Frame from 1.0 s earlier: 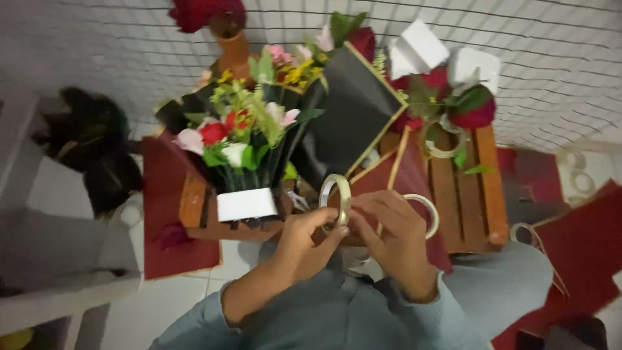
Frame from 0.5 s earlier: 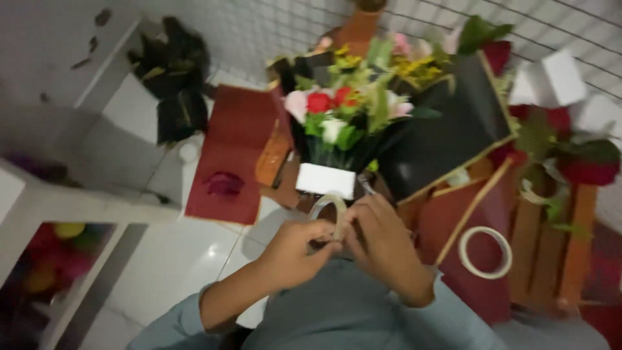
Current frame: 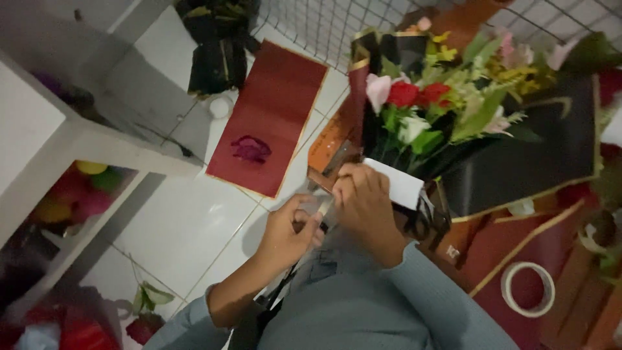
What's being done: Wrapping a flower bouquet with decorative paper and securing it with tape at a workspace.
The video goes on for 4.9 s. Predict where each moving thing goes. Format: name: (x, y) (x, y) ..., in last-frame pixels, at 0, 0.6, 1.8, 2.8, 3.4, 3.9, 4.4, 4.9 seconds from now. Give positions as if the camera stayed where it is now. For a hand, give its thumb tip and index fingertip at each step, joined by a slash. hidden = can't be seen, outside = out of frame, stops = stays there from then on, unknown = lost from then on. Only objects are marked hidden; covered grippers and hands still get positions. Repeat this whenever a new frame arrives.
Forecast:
narrow roll of clear tape: (318, 215) (311, 213) (544, 303) (544, 321) (500, 308) (456, 320) (454, 322) (458, 325)
metal scissors with dark handles: (428, 216) (428, 216) (428, 216) hidden hidden (440, 213) (479, 276) (516, 331)
left hand: (321, 216)/(320, 205) (318, 211)/(323, 195) (554, 316)/(567, 262) (581, 300)/(603, 307) (503, 275)/(523, 250) (475, 313)/(504, 267) (476, 316)/(486, 250) (488, 319)/(496, 262)
right hand: (333, 187)/(343, 192) (331, 170)/(337, 177) (558, 296)/(562, 286) (516, 288)/(503, 302) (524, 270)/(488, 278) (434, 220)/(436, 225) (474, 282)/(465, 265) outside/(496, 323)

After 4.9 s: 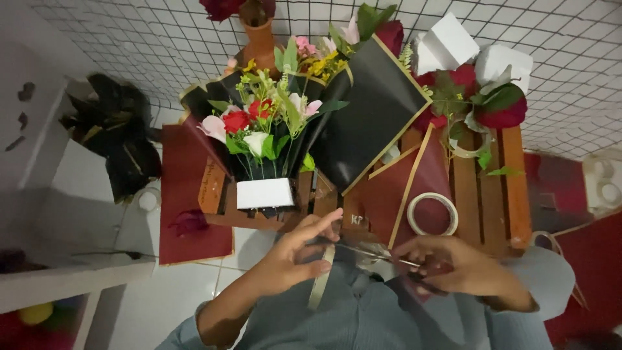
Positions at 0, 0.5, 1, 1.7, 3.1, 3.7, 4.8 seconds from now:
narrow roll of clear tape: (321, 278) (321, 277) (324, 276) (325, 276) (328, 272) (327, 278) (512, 178)
metal scissors with dark handles: (384, 257) (378, 256) (375, 252) (375, 256) (491, 204) (493, 214) hidden
left hand: (331, 261)/(339, 211) (331, 259)/(343, 210) (337, 260)/(348, 213) (338, 261)/(351, 216) (340, 259)/(309, 178) (337, 259)/(308, 184) (387, 166)/(422, 170)
right hand: (428, 279)/(390, 258) (401, 274)/(381, 255) (398, 268)/(379, 252) (394, 270)/(376, 257) (484, 223)/(496, 235) (341, 258)/(337, 245) (486, 173)/(484, 168)

